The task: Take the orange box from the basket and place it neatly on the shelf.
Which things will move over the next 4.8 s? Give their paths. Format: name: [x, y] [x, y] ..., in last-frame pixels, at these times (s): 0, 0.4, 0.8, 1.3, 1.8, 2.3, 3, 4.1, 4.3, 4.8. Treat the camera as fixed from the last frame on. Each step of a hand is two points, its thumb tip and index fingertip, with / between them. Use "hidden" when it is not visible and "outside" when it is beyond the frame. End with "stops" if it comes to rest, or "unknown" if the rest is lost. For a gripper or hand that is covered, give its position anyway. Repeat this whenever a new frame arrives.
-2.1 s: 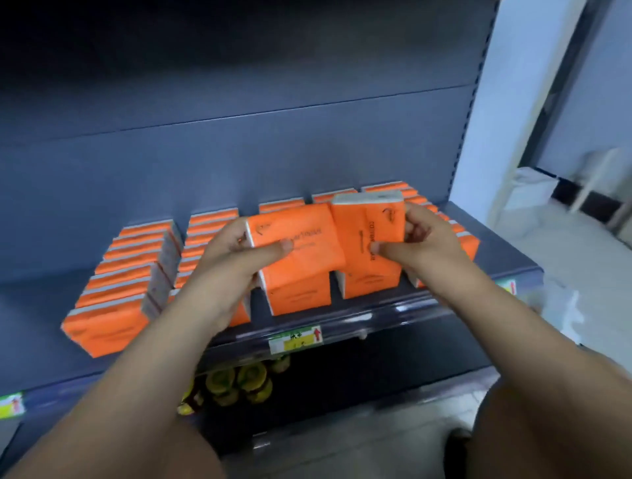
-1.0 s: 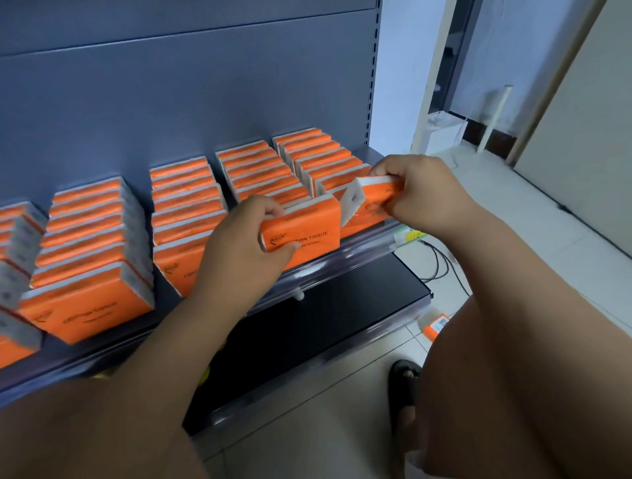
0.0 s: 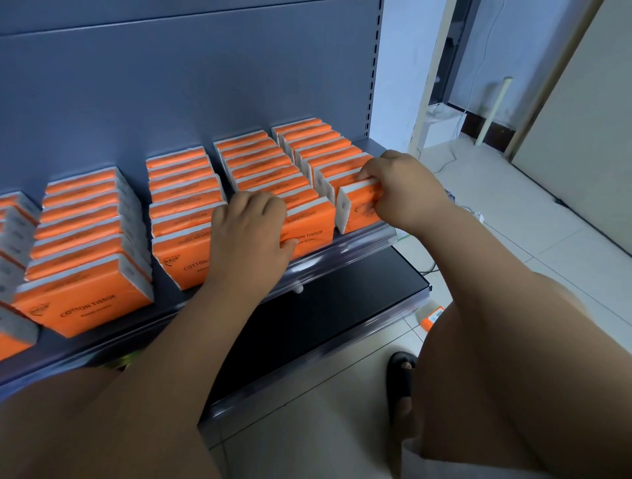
left hand: [294, 238]/[279, 219] [293, 238]/[284, 207] [294, 236]/[288, 204] [295, 231]/[290, 203] [294, 231]/[289, 202] [281, 206]/[255, 181] outside outside outside outside
right hand: [387, 195]/[360, 178] [385, 193]/[365, 179] [386, 192]/[371, 176] [387, 191]/[375, 180] [378, 198]/[370, 178] [292, 197]/[296, 166] outside/[3, 235] outside outside outside

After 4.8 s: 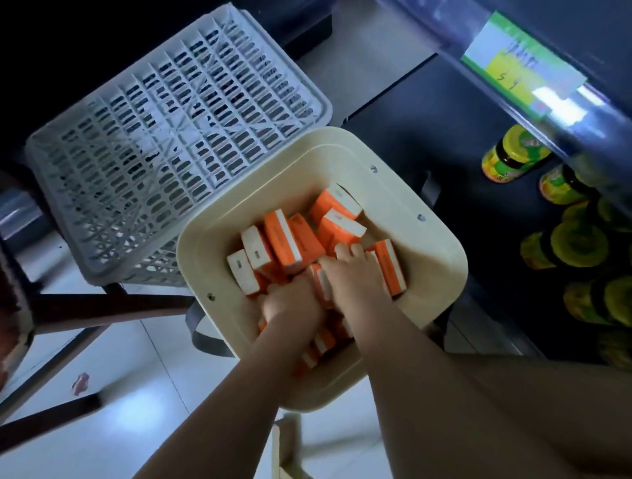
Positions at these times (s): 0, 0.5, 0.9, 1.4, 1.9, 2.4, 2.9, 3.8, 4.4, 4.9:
orange tissue pack: hidden [301, 270] [321, 212] outside hidden hidden outside outside outside outside
orange tissue pack: [324, 281] [360, 240] [429, 193] hidden hidden hidden hidden hidden hidden hidden
left hand: [323, 296]/[310, 291] [301, 276]/[287, 264] [308, 239]/[312, 230] unknown
right hand: [328, 284]/[323, 264] [366, 260]/[385, 233] [424, 211]/[432, 202] unknown

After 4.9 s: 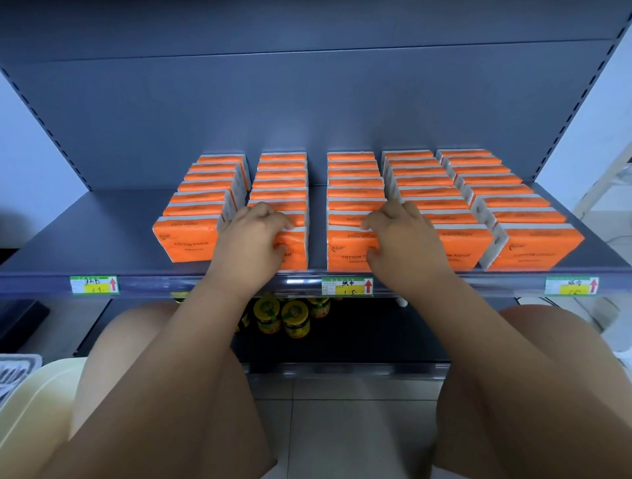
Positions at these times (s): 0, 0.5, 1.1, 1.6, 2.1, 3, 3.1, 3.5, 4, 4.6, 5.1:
orange tissue pack: [363, 249] [347, 238] stops
orange tissue pack: hidden hidden hidden outside [64, 456] [72, 456] [66, 435] [16, 391] [92, 233] [182, 248] [184, 247]
orange tissue pack: hidden hidden hidden [117, 457] [152, 436] [147, 435] [133, 423] [83, 357] [139, 166] [245, 154] [244, 170]
left hand: [276, 250]/[289, 225] [277, 243]/[273, 215] [44, 385]/[1, 362] outside [75, 460]/[42, 468] [61, 467]/[40, 472] [55, 458]/[32, 466] outside [72, 261]/[59, 227] [155, 257]/[162, 223] [154, 249]/[157, 215]
right hand: [375, 249]/[368, 224] [346, 253]/[331, 220] [40, 360]/[60, 309] [97, 446]/[112, 423] [153, 413]/[167, 408] [147, 418]/[152, 420] [137, 407]/[144, 408] [98, 346]/[105, 346] [172, 174]/[165, 155] [272, 166]/[269, 145] [264, 179]/[265, 156]

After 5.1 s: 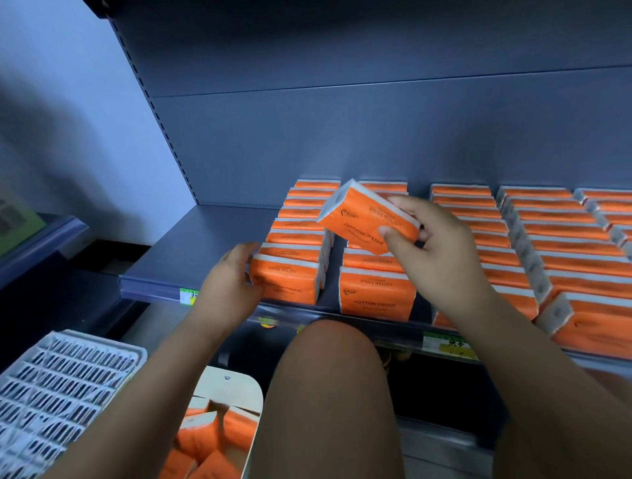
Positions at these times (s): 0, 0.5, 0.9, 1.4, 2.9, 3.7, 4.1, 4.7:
orange tissue pack: [368, 217] [362, 219] [361, 224] [357, 198] [314, 164] [309, 165] stops
left hand: [258, 278]/[264, 245] [257, 276]/[270, 253] [250, 278]/[265, 256] [326, 187]/[338, 178] [298, 142]/[298, 156] [233, 244]/[197, 228] [124, 408]/[83, 400] [160, 471]/[132, 465]
right hand: [385, 225]/[387, 200] [374, 225]/[375, 201] [374, 229]/[374, 203] [373, 217]/[383, 196] [324, 180]/[318, 174] [250, 242]/[262, 205] [144, 409]/[168, 358] [194, 462]/[207, 441]

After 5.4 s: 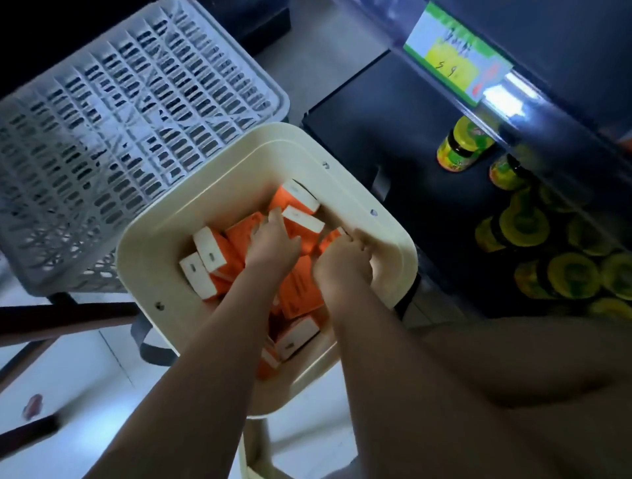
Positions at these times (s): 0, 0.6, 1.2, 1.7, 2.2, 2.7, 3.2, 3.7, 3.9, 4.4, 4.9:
orange tissue pack: [301, 228] [318, 238] [285, 188] outside hidden hidden hidden hidden hidden hidden hidden
orange tissue pack: [333, 242] [342, 251] [315, 219] [496, 111] hidden hidden hidden hidden hidden outside outside
left hand: [295, 241]/[280, 214] [308, 244]/[309, 224] [278, 192]/[274, 184] outside unknown
right hand: [329, 256]/[349, 238] [350, 246]/[350, 255] [326, 218]/[327, 223] [570, 74]/[551, 59] unknown

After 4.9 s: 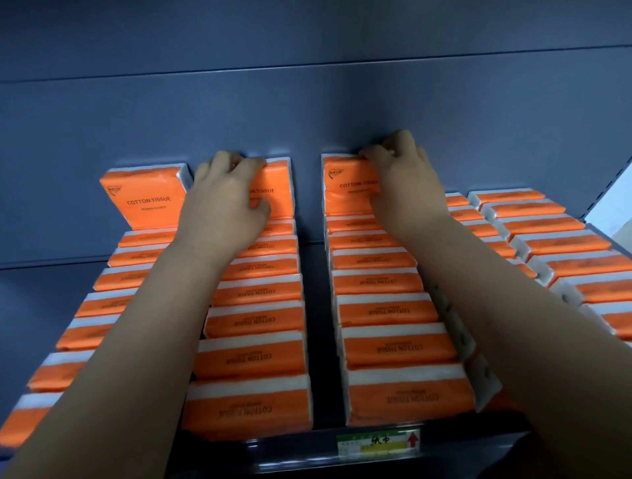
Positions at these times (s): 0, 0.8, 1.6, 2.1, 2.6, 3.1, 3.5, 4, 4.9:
left hand: [263, 201]/[258, 160] [262, 231]/[235, 188] outside outside outside outside outside outside outside
right hand: [393, 189]/[370, 155] [308, 208]/[328, 167] outside outside outside outside outside outside outside

